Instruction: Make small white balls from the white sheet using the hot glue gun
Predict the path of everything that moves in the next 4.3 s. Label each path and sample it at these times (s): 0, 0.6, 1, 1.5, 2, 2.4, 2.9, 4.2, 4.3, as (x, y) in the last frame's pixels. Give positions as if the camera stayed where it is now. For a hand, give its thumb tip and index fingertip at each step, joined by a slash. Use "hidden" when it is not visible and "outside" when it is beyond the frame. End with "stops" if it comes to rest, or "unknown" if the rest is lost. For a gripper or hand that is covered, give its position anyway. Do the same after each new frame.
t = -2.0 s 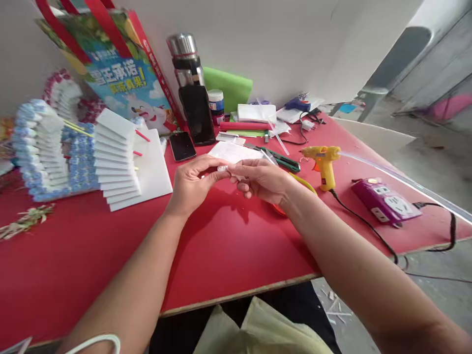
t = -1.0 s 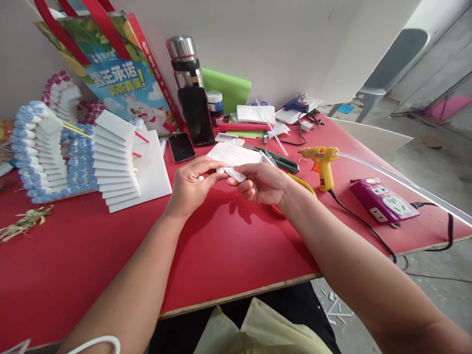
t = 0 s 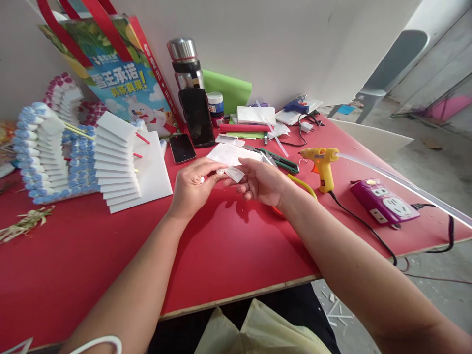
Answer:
small white tissue piece / ball: (232, 174) (227, 173) (224, 172) stops
right hand: (237, 161)/(227, 173) (232, 171)/(232, 174) (225, 170)/(230, 178) (224, 170)/(230, 177) (227, 171)/(228, 179) (227, 173)/(232, 188) (229, 176)/(232, 187) (228, 175)/(235, 190) (226, 174)/(229, 187)

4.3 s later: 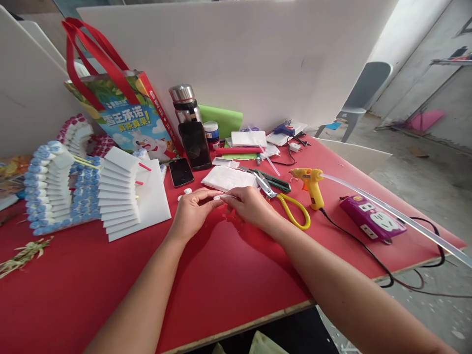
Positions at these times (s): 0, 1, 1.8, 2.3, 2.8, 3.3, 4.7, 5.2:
right hand: (223, 198)/(226, 210) (225, 198)/(226, 208) (224, 186)/(227, 199) (222, 194)/(221, 198) (226, 198)/(224, 200) (227, 197)/(221, 202) (229, 198)/(227, 200) (227, 195)/(226, 190)

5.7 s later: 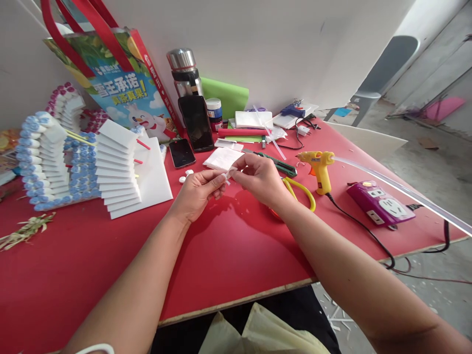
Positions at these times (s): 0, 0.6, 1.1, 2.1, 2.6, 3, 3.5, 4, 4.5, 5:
left hand: (229, 177)/(230, 179) (230, 177)/(232, 177) (234, 179)/(235, 177) (232, 178)/(234, 176) (230, 174)/(231, 172) stops
right hand: (232, 172)/(235, 175) (232, 162)/(234, 173) (232, 173)/(233, 178) (229, 175)/(230, 174) (230, 171)/(233, 175) (227, 171)/(229, 177) (225, 170)/(232, 174) (232, 173)/(232, 176) stops

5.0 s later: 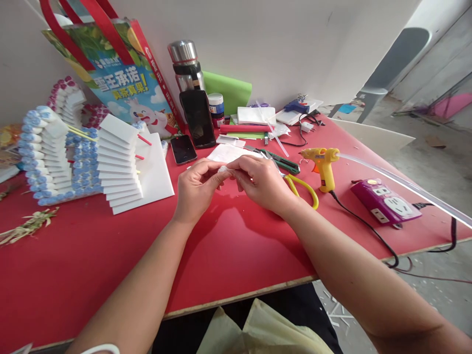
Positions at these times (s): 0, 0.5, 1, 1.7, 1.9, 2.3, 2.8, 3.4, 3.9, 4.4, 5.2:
small white tissue piece / ball: (223, 169) (224, 170) (226, 173) (227, 172) (228, 171) (222, 170) (224, 169) (223, 167) (212, 165) (217, 165) (217, 165)
yellow hot glue gun: (323, 160) (323, 160) (323, 160) (323, 160) (323, 160) (323, 160) (323, 160) (335, 150) (264, 165) (256, 168) (258, 167)
left hand: (231, 173)/(231, 166) (223, 167)/(224, 170) (237, 178)/(232, 174) (232, 176)/(234, 169) (233, 174)/(235, 170) (223, 168)/(221, 174) (224, 168)/(227, 171) (222, 167)/(225, 169) (209, 162)/(210, 165) (216, 164)/(217, 168) (217, 165)/(218, 169)
right hand: (234, 171)/(228, 175) (230, 176)/(227, 175) (232, 174)/(233, 176) (229, 172)/(233, 177) (229, 171)/(234, 176) (244, 164)/(255, 180) (323, 186)/(330, 178) (316, 158)/(310, 159) (250, 169)/(250, 185) (245, 174)/(253, 189) (247, 173)/(258, 191)

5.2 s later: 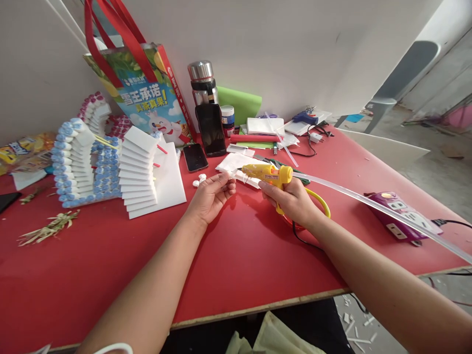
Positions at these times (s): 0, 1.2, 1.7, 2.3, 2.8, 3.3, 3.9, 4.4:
yellow hot glue gun: (271, 177) (275, 176) (270, 178) (273, 178) (271, 179) (301, 163) (328, 166) (331, 168)
right hand: (261, 183)/(271, 200) (263, 181)/(274, 198) (261, 185)/(273, 199) (262, 182)/(267, 192) (260, 186)/(268, 198) (288, 167)/(294, 183) (314, 170)/(327, 183) (329, 202)/(337, 187)

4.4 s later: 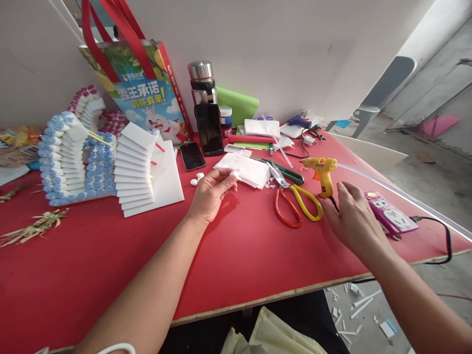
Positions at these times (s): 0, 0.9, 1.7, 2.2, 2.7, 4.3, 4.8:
left hand: (238, 177)/(237, 172) (242, 178)/(241, 176) (241, 177)/(241, 178) (242, 178)/(239, 179) (247, 182)/(240, 181) (234, 173)/(234, 177) (238, 176)/(237, 178)
right hand: (322, 200)/(329, 186) (251, 175)/(243, 176) (251, 179)/(241, 178) (251, 180)/(240, 180) (250, 181)/(240, 183) unknown

